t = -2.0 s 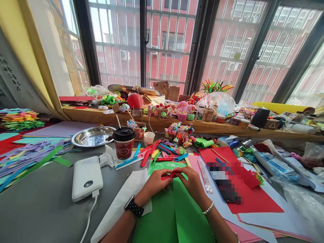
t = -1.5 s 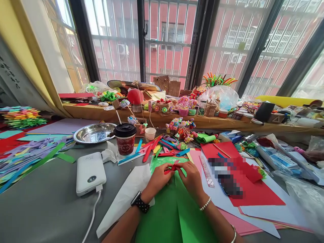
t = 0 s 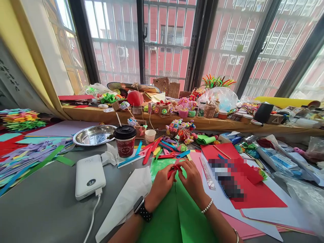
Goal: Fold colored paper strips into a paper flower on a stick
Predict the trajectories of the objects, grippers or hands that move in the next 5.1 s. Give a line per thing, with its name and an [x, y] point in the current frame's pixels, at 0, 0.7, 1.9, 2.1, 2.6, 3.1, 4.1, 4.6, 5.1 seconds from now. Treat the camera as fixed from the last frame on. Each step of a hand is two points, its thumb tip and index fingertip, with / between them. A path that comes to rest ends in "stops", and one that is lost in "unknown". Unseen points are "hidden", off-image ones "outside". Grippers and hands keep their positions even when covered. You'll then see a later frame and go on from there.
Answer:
folded red paper strips: [173, 169] [175, 169] [174, 165] [174, 163] [174, 164] [175, 163] [176, 163] [178, 164] [175, 169]
left hand: [177, 170]/[179, 166] [178, 169]/[177, 165] [177, 165]/[175, 174] [176, 165]/[174, 173] [176, 164]/[175, 171] [177, 165]/[177, 172] [175, 165]/[176, 160] [178, 170]/[177, 158] [180, 173]/[179, 167]
right hand: [181, 169]/[176, 167] [180, 168]/[176, 166] [180, 168]/[175, 165] [180, 168]/[176, 163] [178, 168]/[179, 173] [181, 168]/[177, 165] [183, 162]/[180, 163] [183, 164]/[182, 167] [180, 170]/[180, 170]

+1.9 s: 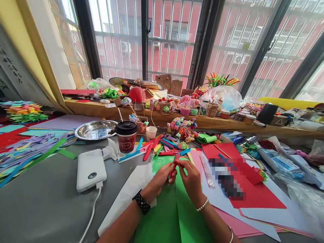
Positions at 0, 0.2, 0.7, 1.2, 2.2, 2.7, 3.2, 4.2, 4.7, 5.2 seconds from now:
left hand: [177, 162]/[175, 171] [176, 162]/[175, 170] [176, 161]/[175, 168] [178, 162]/[177, 169] [176, 163]/[177, 157] [179, 167]/[178, 156] [180, 170]/[179, 164] [182, 176]/[182, 166] [181, 173]/[179, 164] [183, 178]/[181, 166]
right hand: [180, 166]/[176, 162] [180, 166]/[177, 161] [178, 165]/[179, 170] [181, 165]/[177, 162] [184, 160]/[181, 160] [184, 162]/[182, 165] [181, 167]/[180, 168] [180, 166]/[181, 169] [178, 168]/[179, 169] [178, 169]/[178, 171]

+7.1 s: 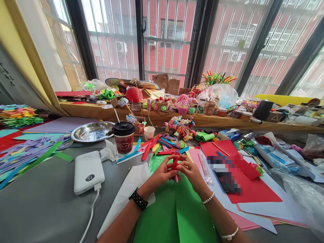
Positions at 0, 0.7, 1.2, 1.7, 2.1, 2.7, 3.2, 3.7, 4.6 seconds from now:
folded red paper strips: [174, 165] [174, 166] [175, 166] [174, 166] [175, 167] [173, 167] [172, 166] [153, 151] [157, 155]
left hand: [180, 171]/[179, 159] [180, 170]/[179, 158] [180, 172]/[179, 159] [181, 173]/[180, 160] [181, 174]/[180, 160] [180, 174]/[179, 161] [178, 172]/[176, 158] [162, 155]/[157, 150] [164, 157]/[159, 152]
right hand: [177, 166]/[177, 170] [177, 165]/[178, 170] [178, 164]/[178, 169] [178, 165]/[177, 169] [178, 165]/[177, 169] [176, 167]/[176, 169] [178, 165]/[177, 167] [184, 160]/[181, 160] [173, 177]/[174, 167]

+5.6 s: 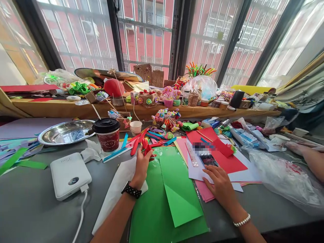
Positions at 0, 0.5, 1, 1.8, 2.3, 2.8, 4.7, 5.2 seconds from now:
folded red paper strips: [146, 146] [148, 148] [151, 149] [156, 152] [156, 149] stops
thin wooden stick: [205, 136] [205, 136] hidden hidden hidden hidden [225, 146] [232, 154]
right hand: [204, 176]/[202, 169] [194, 153]/[191, 149] [192, 136]/[191, 137] [194, 137]/[192, 138] unknown

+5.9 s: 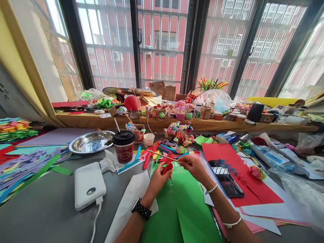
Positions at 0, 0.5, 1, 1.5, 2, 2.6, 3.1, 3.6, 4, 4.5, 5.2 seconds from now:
folded red paper strips: [168, 165] [173, 170] [175, 171] [175, 177] [173, 177] [173, 174] [176, 174] [175, 174] [176, 172] [176, 171] [174, 170]
thin wooden stick: [165, 157] [162, 169] [163, 167] [163, 167] [164, 168] [160, 166] [164, 166] [164, 164] [165, 166] [165, 164] [160, 169]
left hand: [172, 170]/[168, 163] [177, 176]/[176, 169] [175, 170]/[175, 171] [177, 172]/[179, 175] [175, 170]/[176, 172] [175, 171]/[176, 173] [179, 176]/[179, 176] [177, 173]/[177, 173] [177, 173]/[177, 173] [179, 177]/[176, 161] [178, 177]/[176, 162]
right hand: [179, 163]/[178, 163] [180, 172]/[175, 169] [180, 171]/[176, 171] [179, 173]/[176, 174] [177, 172]/[175, 171] [179, 166]/[176, 170] [178, 173]/[181, 181] [178, 172]/[181, 179] [177, 172]/[178, 178] [177, 171]/[178, 176] [176, 172]/[175, 176]

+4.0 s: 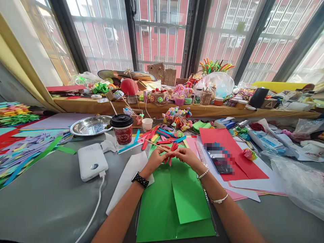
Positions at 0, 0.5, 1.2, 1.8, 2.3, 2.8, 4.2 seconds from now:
thin wooden stick: [161, 147] [161, 145] [156, 149] [157, 150] [159, 147] [160, 147] [168, 146]
left hand: [172, 153]/[172, 153] [174, 156]/[172, 143] [173, 156]/[172, 144] [174, 155]/[172, 141] [175, 157]/[176, 152] [173, 157]/[174, 153] [170, 155]/[171, 154]

